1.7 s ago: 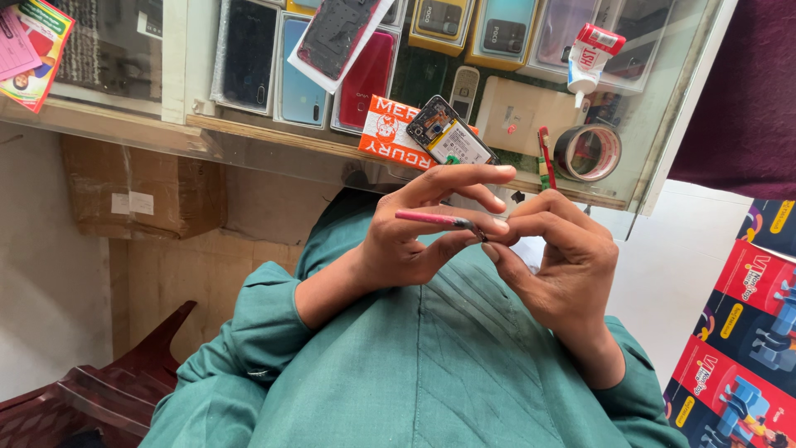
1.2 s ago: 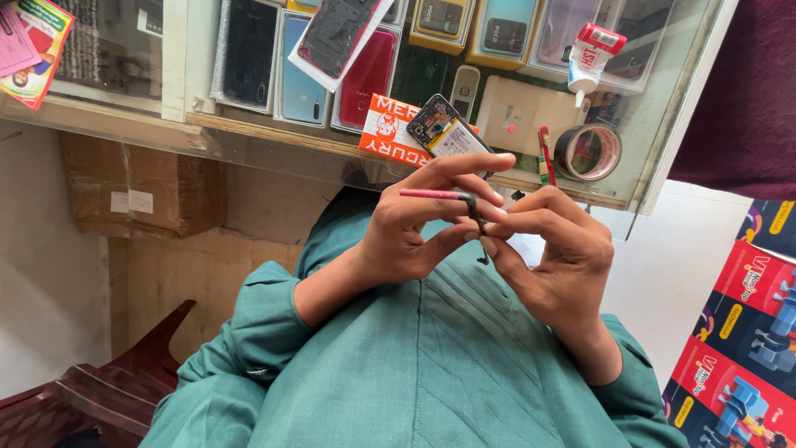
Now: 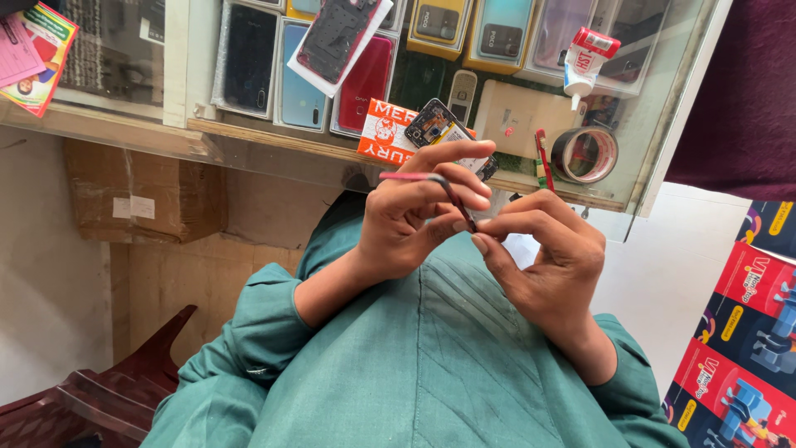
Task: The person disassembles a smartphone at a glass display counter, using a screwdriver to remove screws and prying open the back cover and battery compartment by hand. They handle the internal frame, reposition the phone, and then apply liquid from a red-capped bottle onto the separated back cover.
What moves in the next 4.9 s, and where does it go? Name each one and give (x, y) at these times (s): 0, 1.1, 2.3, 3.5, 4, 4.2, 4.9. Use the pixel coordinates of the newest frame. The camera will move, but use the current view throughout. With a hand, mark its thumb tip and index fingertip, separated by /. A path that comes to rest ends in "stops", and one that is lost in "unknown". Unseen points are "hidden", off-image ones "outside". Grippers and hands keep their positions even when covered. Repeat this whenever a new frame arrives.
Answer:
thin pink phone frame piece: (440, 180) (435, 163) hidden hidden hidden hidden hidden
left hand: (470, 222)/(480, 203) (463, 203)/(475, 183) (416, 102)/(415, 97) (427, 111)/(431, 96) (425, 111)/(432, 95) (426, 110)/(432, 94) (430, 103)/(432, 83)
right hand: (481, 236)/(489, 221) (491, 234)/(491, 220) (462, 185)/(469, 174) (441, 174)/(454, 155) (436, 179)/(493, 121) (439, 184)/(488, 126) (429, 169)/(487, 112)

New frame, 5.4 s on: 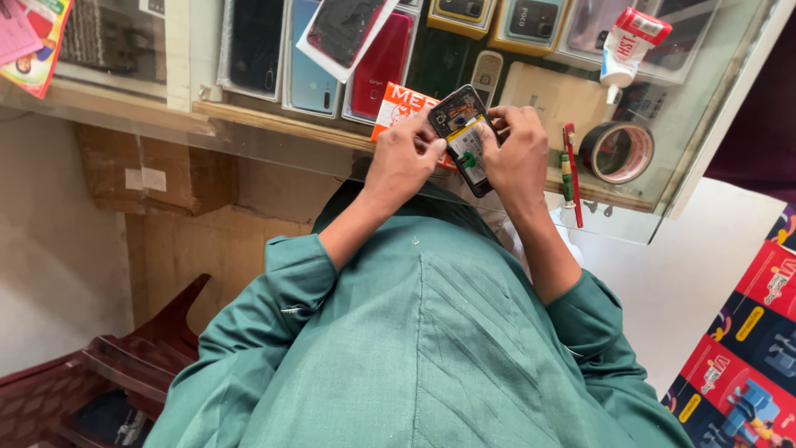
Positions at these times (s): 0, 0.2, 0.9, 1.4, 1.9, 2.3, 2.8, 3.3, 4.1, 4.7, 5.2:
opened smartphone with exposed battery: (469, 139) (470, 143) (471, 151) (484, 160) (482, 214) (484, 216) (483, 227) (488, 237) (487, 249) (498, 237) (503, 240)
thin pink phone frame piece: hidden hidden hidden hidden hidden (521, 143) (511, 158) (519, 166) stops
left hand: (460, 127)/(453, 86) (470, 132)/(454, 93) (468, 133)/(454, 78) (481, 79)/(494, 62) (470, 132)/(496, 128) (480, 139)/(506, 132) (486, 158)/(517, 151) (507, 164)/(504, 178) (529, 184)/(489, 208) (491, 151)/(497, 186) (499, 170)/(511, 187)
right hand: (467, 104)/(480, 88) (464, 114)/(485, 90) (456, 137)/(481, 116) (486, 149)/(492, 125) (490, 218)/(504, 187) (491, 224)/(504, 193) (490, 237)/(497, 188) (547, 167)/(538, 164) (527, 183)/(537, 178) (542, 167)/(543, 171) (540, 155)/(536, 175)

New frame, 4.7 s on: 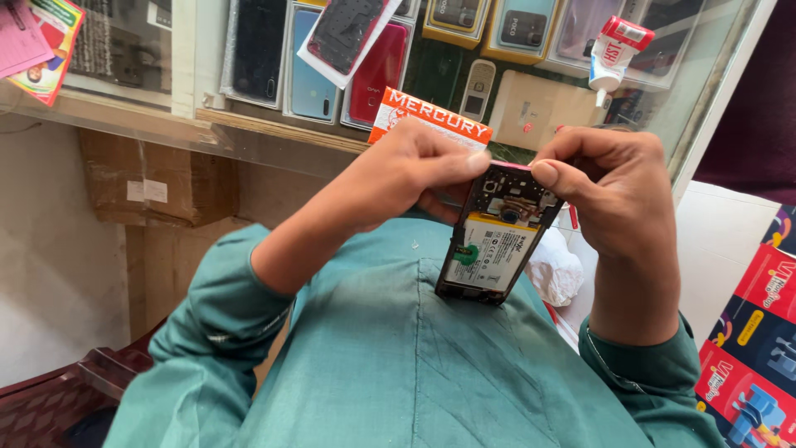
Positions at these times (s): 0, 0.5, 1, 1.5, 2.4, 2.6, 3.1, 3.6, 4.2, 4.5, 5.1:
opened smartphone with exposed battery: (495, 234) (499, 238) (504, 233) (505, 226) (475, 222) (471, 247) (480, 257) (462, 244) (463, 230) (464, 226) (501, 184)
thin pink phone frame piece: (507, 164) (511, 165) (514, 158) (511, 170) (506, 190) (487, 228) (485, 251) (478, 220) (475, 202) (476, 199) hidden
left hand: (486, 150)/(493, 185) (494, 168)/(506, 186) (498, 164)/(505, 188) (505, 165)/(515, 169) (447, 218)/(455, 213) (448, 245)/(459, 237) (456, 265)/(462, 255) (432, 224)/(447, 220) (401, 198)/(425, 197) (427, 193)/(454, 205) (465, 234)/(490, 163)
right hand: (536, 165)/(537, 171) (534, 155)/(530, 175) (542, 146)/(541, 169) (533, 135)/(526, 148) (540, 188)/(533, 163) (515, 225)/(511, 215) (501, 251)/(501, 241) (500, 218)/(503, 218) (498, 197)/(495, 203) (494, 195)/(497, 200) (505, 190)/(514, 134)

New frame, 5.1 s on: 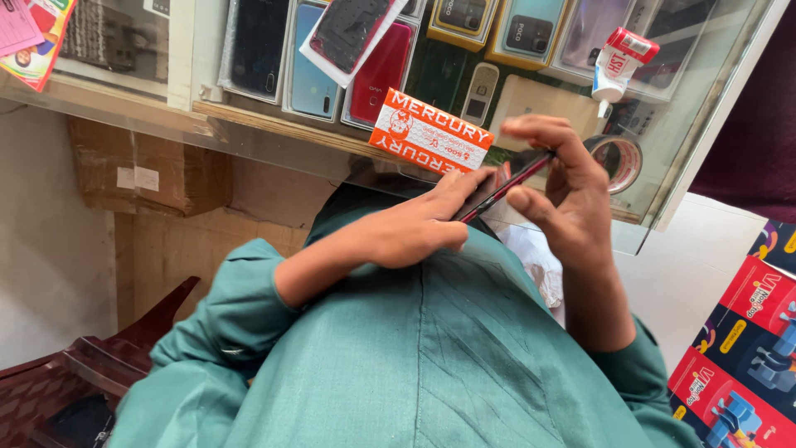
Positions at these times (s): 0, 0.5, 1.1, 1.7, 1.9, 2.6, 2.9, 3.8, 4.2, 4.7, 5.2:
opened smartphone with exposed battery: (500, 190) (507, 166) (513, 163) (509, 149) (509, 147) (504, 191) (506, 185) (491, 138) (475, 133) (479, 139) (479, 131)
left hand: (461, 239)/(489, 168) (483, 229)/(482, 132) (488, 232)/(482, 130) (487, 219)/(481, 105) (489, 218)/(477, 103) (475, 242)/(525, 184) (474, 237)/(521, 195) (499, 202)/(463, 99) (478, 162)/(463, 102) (471, 143)/(467, 112) (466, 130)/(472, 108)
right hand: (505, 198)/(516, 142) (502, 198)/(538, 103) (514, 202)/(544, 104) (512, 190)/(511, 173) (504, 187)/(512, 170) (499, 205)/(629, 133) (500, 185)/(618, 120) (503, 191)/(504, 175) (478, 204)/(502, 175) (499, 187)/(524, 171) (510, 193)/(538, 188)

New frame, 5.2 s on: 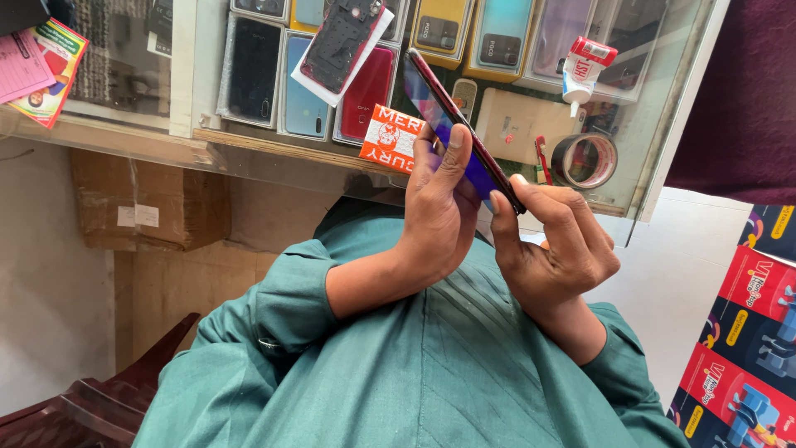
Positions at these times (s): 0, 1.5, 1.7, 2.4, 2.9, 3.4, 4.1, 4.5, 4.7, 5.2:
opened smartphone with exposed battery: (461, 134) (445, 176) (449, 177) (468, 191) (473, 195) (470, 199) (478, 233) (490, 254) (484, 256) (481, 240)
thin pink phone frame piece: hidden hidden hidden hidden hidden (496, 128) (503, 186) (495, 241) (491, 241) (504, 216)
left hand: (449, 135)/(454, 116) (394, 145)/(504, 185) (402, 146)/(506, 185) (423, 182)/(524, 205) (441, 143)/(533, 186) (454, 142)/(474, 142) (479, 189)/(491, 181) (466, 244)/(474, 227) (455, 240)/(464, 228) (481, 216)/(489, 193)
right hand: (495, 189)/(520, 181) (555, 169)/(557, 128) (541, 174)/(553, 140) (539, 152)/(534, 114) (519, 139)/(513, 123) (510, 144)/(501, 131) (526, 191)/(519, 196) (533, 257)/(518, 238) (526, 256)/(519, 238) (518, 222)/(521, 202)

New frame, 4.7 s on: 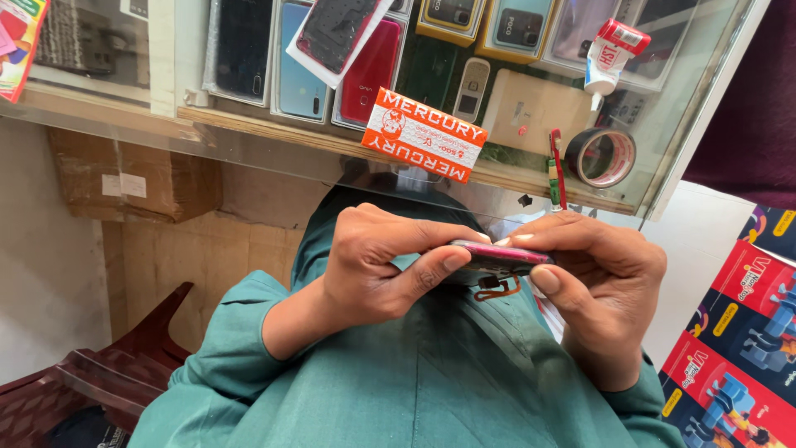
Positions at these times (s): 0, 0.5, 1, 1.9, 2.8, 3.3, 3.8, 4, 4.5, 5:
opened smartphone with exposed battery: (493, 266) (490, 251) (478, 246) (476, 245) (461, 259) (463, 257) (461, 246) (460, 245) (453, 256) (455, 261)
thin pink phone frame piece: (500, 251) (517, 226) hidden hidden (502, 223) (468, 211) (509, 208) hidden hidden hidden
left hand: (463, 250)/(474, 237) (494, 228)/(504, 205) (493, 213)/(502, 194) (494, 211)/(502, 192) (492, 224)/(502, 213) (496, 227)/(495, 221) (497, 200)/(502, 221) (493, 191)/(509, 218) (495, 207)/(503, 238) (506, 211)/(506, 249)
right hand: (536, 269)/(529, 246) (530, 231)/(534, 209) (527, 225)/(522, 198) (512, 206)/(526, 199) (511, 224)/(523, 205) (513, 228)/(530, 211) (515, 210)/(528, 198) (513, 208)/(526, 201) (508, 218)/(520, 210) (512, 240)/(528, 227)

